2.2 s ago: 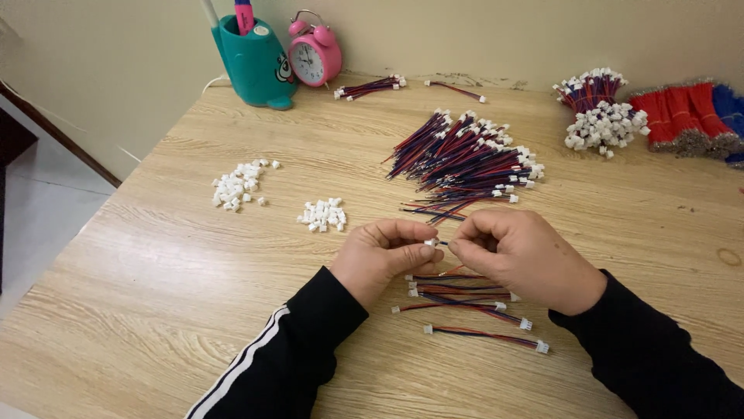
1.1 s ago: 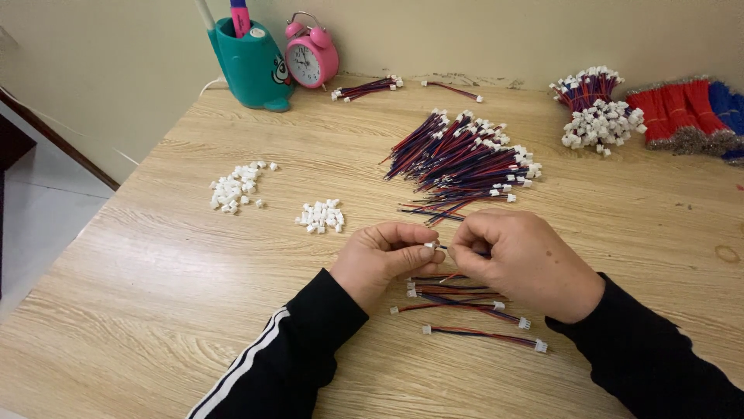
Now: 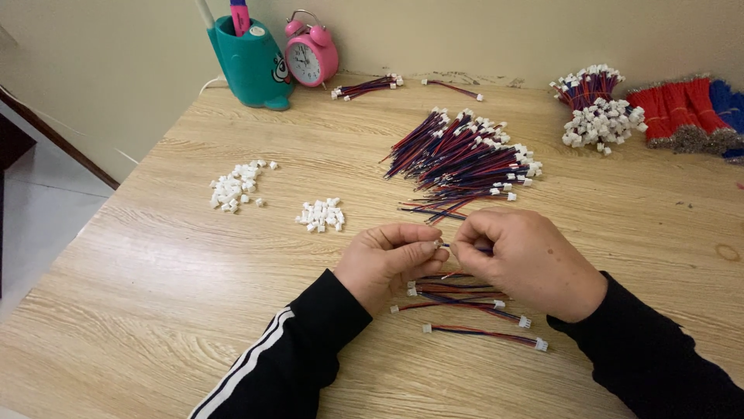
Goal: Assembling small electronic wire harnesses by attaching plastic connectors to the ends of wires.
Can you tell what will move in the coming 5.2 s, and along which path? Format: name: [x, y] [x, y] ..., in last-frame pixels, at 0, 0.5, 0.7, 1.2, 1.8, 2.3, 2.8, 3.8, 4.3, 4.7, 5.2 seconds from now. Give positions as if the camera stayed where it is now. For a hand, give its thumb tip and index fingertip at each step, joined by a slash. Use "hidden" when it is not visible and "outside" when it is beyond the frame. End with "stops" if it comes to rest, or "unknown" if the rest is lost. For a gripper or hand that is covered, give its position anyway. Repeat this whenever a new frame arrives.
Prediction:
red, blue and black wire harness: [468, 248] [469, 247] [470, 247] [470, 248] [471, 250] [468, 248] [467, 244] [464, 241] [459, 241] [458, 243] [463, 276]
small white plastic connector: [436, 243] [435, 244] [435, 244] [434, 244] [437, 248] [439, 246] [427, 238] [428, 239] [426, 238] [431, 243] [423, 279]
right hand: [455, 250]/[465, 254] [454, 248]/[464, 250] [454, 249]/[464, 252] [455, 251]/[463, 253] [453, 254]/[463, 257] [445, 252]/[455, 258] [445, 247]/[440, 248] [450, 242]/[458, 248] [441, 242]/[449, 247] [464, 225]/[461, 223] [481, 228]/[491, 222]

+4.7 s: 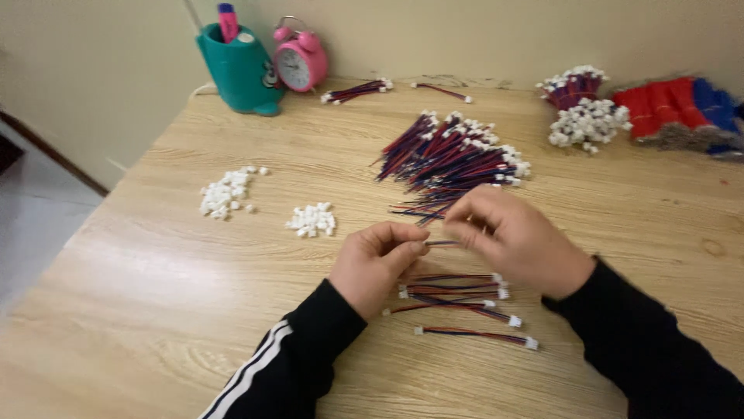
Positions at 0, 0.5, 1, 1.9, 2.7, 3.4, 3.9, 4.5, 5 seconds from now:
red, blue and black wire harness: [449, 243] [453, 276] stops
small white plastic connector: [422, 243] [414, 280] stops
red, blue and black wire harness: [429, 215] [445, 217] [449, 232] [444, 241] [439, 238] [437, 240] [453, 244] stops
left hand: [419, 246]/[423, 233] [420, 248]/[421, 238] [433, 247]/[431, 206] [420, 248]/[419, 254] [421, 240]/[423, 239] [416, 244]/[421, 246] [329, 227]/[322, 233] [356, 229]/[342, 229] [406, 235]/[413, 228]
right hand: [453, 226]/[450, 223] [471, 228]/[481, 221] [462, 240]/[455, 228] [453, 238]/[452, 223] [448, 233]/[449, 246] [436, 241]/[437, 253] [440, 239]/[449, 256] [440, 241]/[448, 258] [439, 240]/[439, 247]

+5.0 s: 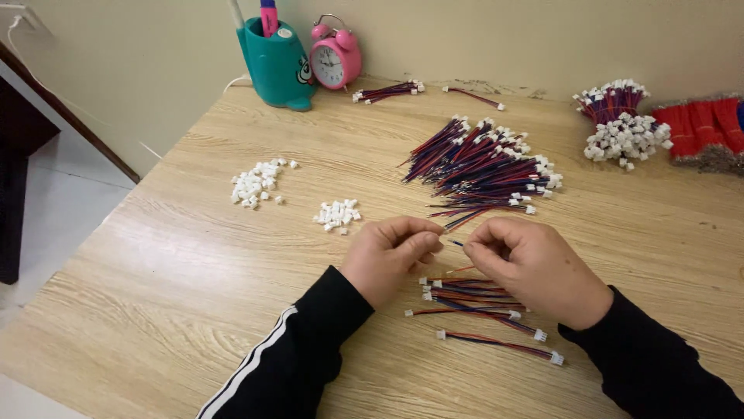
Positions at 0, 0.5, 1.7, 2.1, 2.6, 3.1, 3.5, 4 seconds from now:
small white plastic connector: [442, 237] [442, 242] [447, 251] [452, 256] [455, 256] [452, 249] [441, 244] [442, 246]
left hand: [433, 238]/[440, 231] [438, 242]/[441, 227] [446, 257]/[451, 241] [446, 259]/[452, 245] [448, 262]/[453, 248] [447, 252]/[453, 240] [439, 244]/[444, 236] [440, 248]/[445, 240]
right hand: [468, 246]/[467, 252] [468, 247]/[466, 255] [470, 256]/[473, 264] [471, 260]/[479, 266] [467, 263]/[476, 270] [464, 247]/[463, 254] [464, 258]/[467, 262] [470, 250]/[477, 256]

